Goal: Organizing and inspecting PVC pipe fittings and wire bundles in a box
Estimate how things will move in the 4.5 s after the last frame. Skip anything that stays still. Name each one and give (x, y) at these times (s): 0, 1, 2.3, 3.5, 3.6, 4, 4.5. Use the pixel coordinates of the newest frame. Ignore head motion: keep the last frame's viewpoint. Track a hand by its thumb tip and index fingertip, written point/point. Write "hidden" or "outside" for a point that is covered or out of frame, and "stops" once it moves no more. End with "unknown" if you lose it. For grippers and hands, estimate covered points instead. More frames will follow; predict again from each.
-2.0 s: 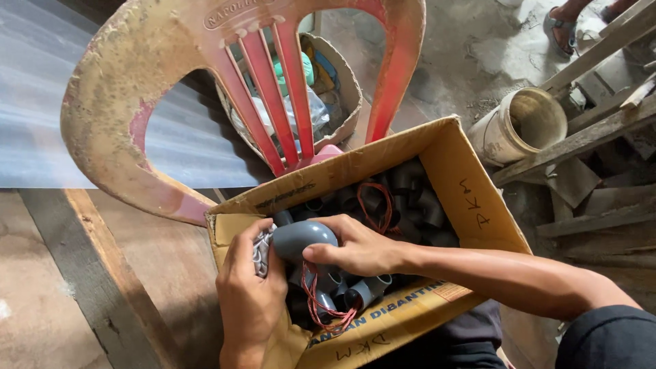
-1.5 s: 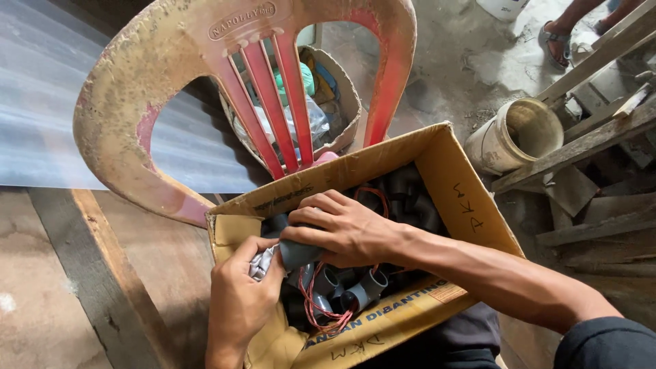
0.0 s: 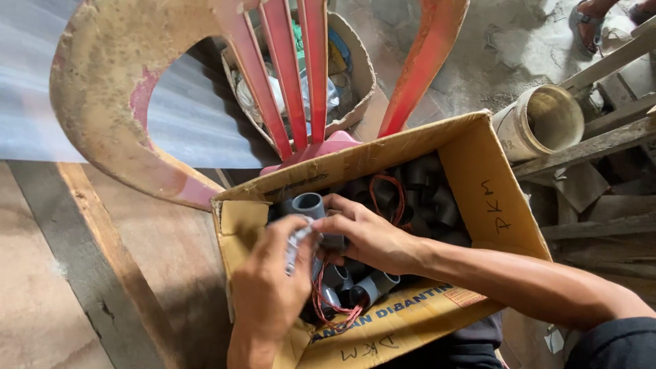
gray PVC elbow fitting: (316, 217) (324, 235) (323, 223) (375, 254) (371, 267) (386, 299) (384, 251)
crumpled white cloth: (297, 244) (302, 249) (307, 250) (305, 212) stops
left hand: (313, 237)/(304, 221) (319, 247)/(310, 233) (315, 246)/(315, 233) (357, 248)/(353, 249) (330, 225)/(332, 241) (409, 192)/(385, 211) (345, 233)/(349, 244)
right hand: (314, 224)/(309, 216) (318, 210)/(314, 233) (318, 204)/(316, 218) (380, 208)/(345, 246) (369, 224)/(343, 259) (377, 285)/(346, 295) (382, 219)/(351, 243)

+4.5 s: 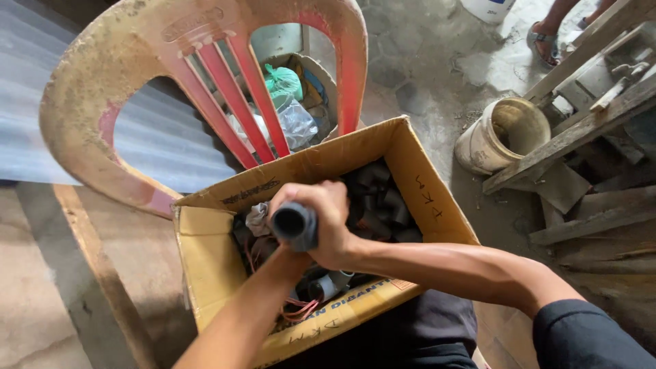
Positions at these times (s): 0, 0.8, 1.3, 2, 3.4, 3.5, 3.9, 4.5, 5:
gray PVC elbow fitting: (294, 225) (300, 200) (293, 212) (290, 221) (267, 209) (266, 215) (266, 229) (260, 270) (219, 228)
red string bundle: (292, 305) (246, 247) (225, 250) (233, 250) (244, 268) (244, 271) (260, 280) (263, 219) (236, 262)
left hand: (274, 219)/(284, 232) (220, 209)/(242, 207) (173, 214)/(206, 211) (196, 217)/(220, 206) (226, 242)/(230, 264) (235, 229)/(230, 259) (268, 238)/(269, 228) (251, 299)/(251, 275) (203, 237)/(221, 212)
right hand: (287, 198)/(269, 222) (302, 166)/(279, 195) (294, 183)/(285, 205) (288, 193)/(279, 221) (260, 186)/(265, 203) (254, 198)/(258, 211) (257, 200)/(272, 219) (290, 136)/(270, 175) (275, 220)/(246, 171)

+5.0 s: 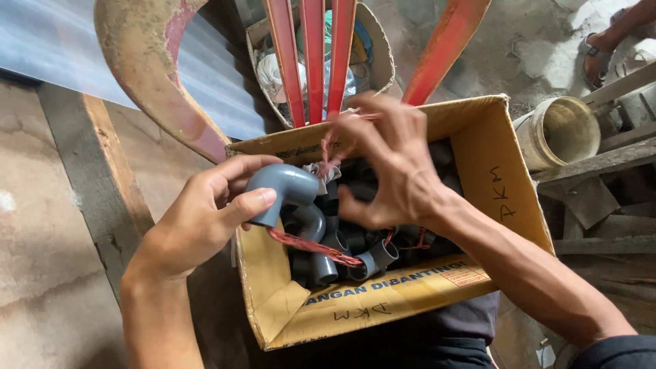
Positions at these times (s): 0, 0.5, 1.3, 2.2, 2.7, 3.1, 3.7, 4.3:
gray PVC elbow fitting: (281, 189) (323, 233) (341, 255) stops
crumpled white cloth: (322, 175) (322, 175) (322, 175) (322, 175) (300, 174) (296, 153) (303, 170) (304, 172)
red string bundle: (313, 236) (361, 192) (325, 182) (326, 273) stops
gray PVC elbow fitting: hidden hidden hidden (358, 178) (363, 182) (348, 172) (340, 182) (342, 178)
left hand: (272, 198)/(286, 170) (329, 259)/(328, 223) (318, 180)/(340, 192) (324, 215)/(314, 200) (319, 176)/(291, 179) (307, 160)/(304, 148) (315, 194)/(305, 185) (312, 191)/(306, 185)
right hand: (346, 190)/(331, 127) (382, 151)/(368, 186) (344, 185)/(367, 185) (373, 186)/(354, 173) (372, 194)/(353, 164) (346, 195)/(345, 162) (335, 202)/(336, 170) (336, 199)/(337, 163)

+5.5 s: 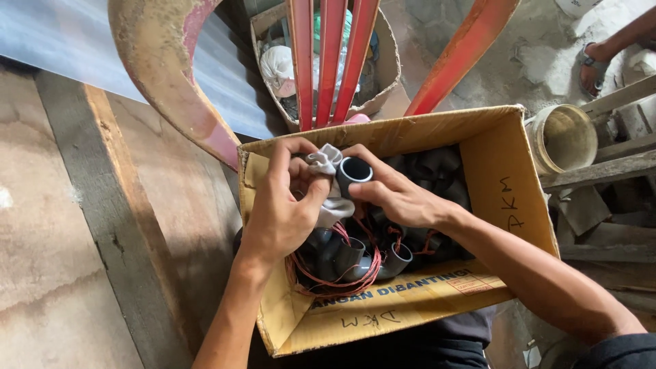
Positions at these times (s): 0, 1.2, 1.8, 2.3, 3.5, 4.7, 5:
crumpled white cloth: (327, 182) (330, 194) (338, 184) (330, 174) (333, 171) (326, 200) (324, 195)
gray PVC elbow fitting: (354, 176) (356, 187) (355, 199) (353, 195) (351, 201) (345, 190) (344, 182)
left hand: (325, 175)/(320, 150) (334, 185)/(341, 176) (337, 186)/(343, 175) (326, 186)/(333, 172) (336, 185)/(337, 171) (322, 188)/(332, 171) (333, 185)/(335, 171)
right hand: (350, 182)/(332, 166) (342, 231)/(330, 151) (344, 238)/(329, 162) (341, 240)/(329, 162) (331, 249)/(324, 185) (341, 211)/(335, 171) (339, 204)/(337, 171)

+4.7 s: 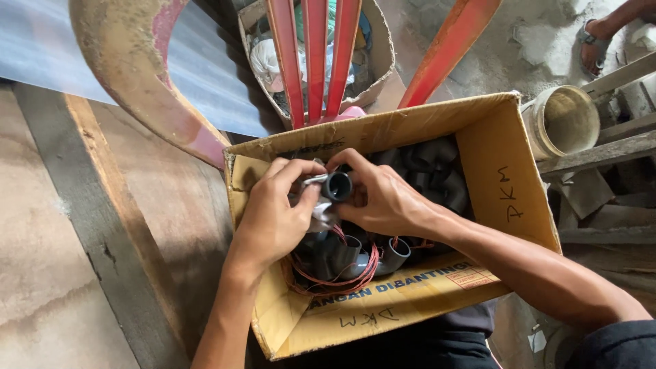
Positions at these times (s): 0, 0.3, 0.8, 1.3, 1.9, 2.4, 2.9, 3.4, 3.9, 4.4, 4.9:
crumpled white cloth: (318, 200) (313, 195) (335, 214) (344, 216) (319, 205) (331, 183) (337, 178) stops
red string bundle: (334, 281) (334, 281) (334, 281) (334, 281) (334, 281) (334, 281) (339, 277) (337, 271) (360, 227) (339, 230) (320, 222)
gray PVC elbow fitting: (337, 188) (336, 180) (348, 170) (351, 187) (342, 201) (361, 164) (357, 224) (366, 202) (389, 152) (359, 179) (364, 171)
left hand: (314, 187)/(323, 169) (323, 185)/(324, 169) (345, 210)/(349, 194) (356, 203)/(361, 195) (322, 173)/(318, 170) (323, 186)/(326, 166) (331, 230)/(329, 238) (325, 204)/(330, 178) (347, 201)/(338, 151) (347, 213)/(359, 201) (334, 195)/(345, 196)
right hand: (334, 210)/(326, 169) (331, 203)/(329, 169) (334, 192)/(339, 179) (357, 214)/(365, 180) (340, 221)/(346, 189) (348, 184)/(356, 152) (372, 238)/(370, 225) (370, 227)/(370, 220) (373, 190)/(355, 181) (334, 194)/(318, 171) (340, 190)/(319, 159)

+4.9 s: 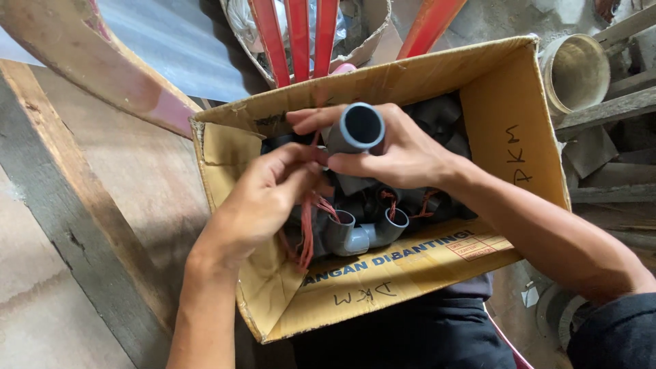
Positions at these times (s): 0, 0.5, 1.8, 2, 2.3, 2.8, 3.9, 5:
red string bundle: (308, 200) (282, 179) (310, 231) (312, 228) (314, 167) (327, 196) (359, 206) (346, 186)
gray PVC elbow fitting: (356, 138) (349, 145) (338, 170) (336, 157) (273, 85) (321, 136) (325, 180) (323, 221)
left hand: (323, 167)/(335, 168) (283, 131)/(302, 134) (340, 174)/(318, 185) (336, 174)/(314, 162) (261, 125)/(264, 105) (316, 154)/(310, 127) (328, 208)/(330, 166) (356, 262)/(339, 238)
right hand: (328, 163)/(302, 126) (355, 168)/(344, 114) (340, 183)/(319, 163) (341, 189)/(336, 152) (362, 155)/(411, 161) (352, 183)/(329, 114) (396, 212)/(432, 217) (359, 125)/(399, 141)

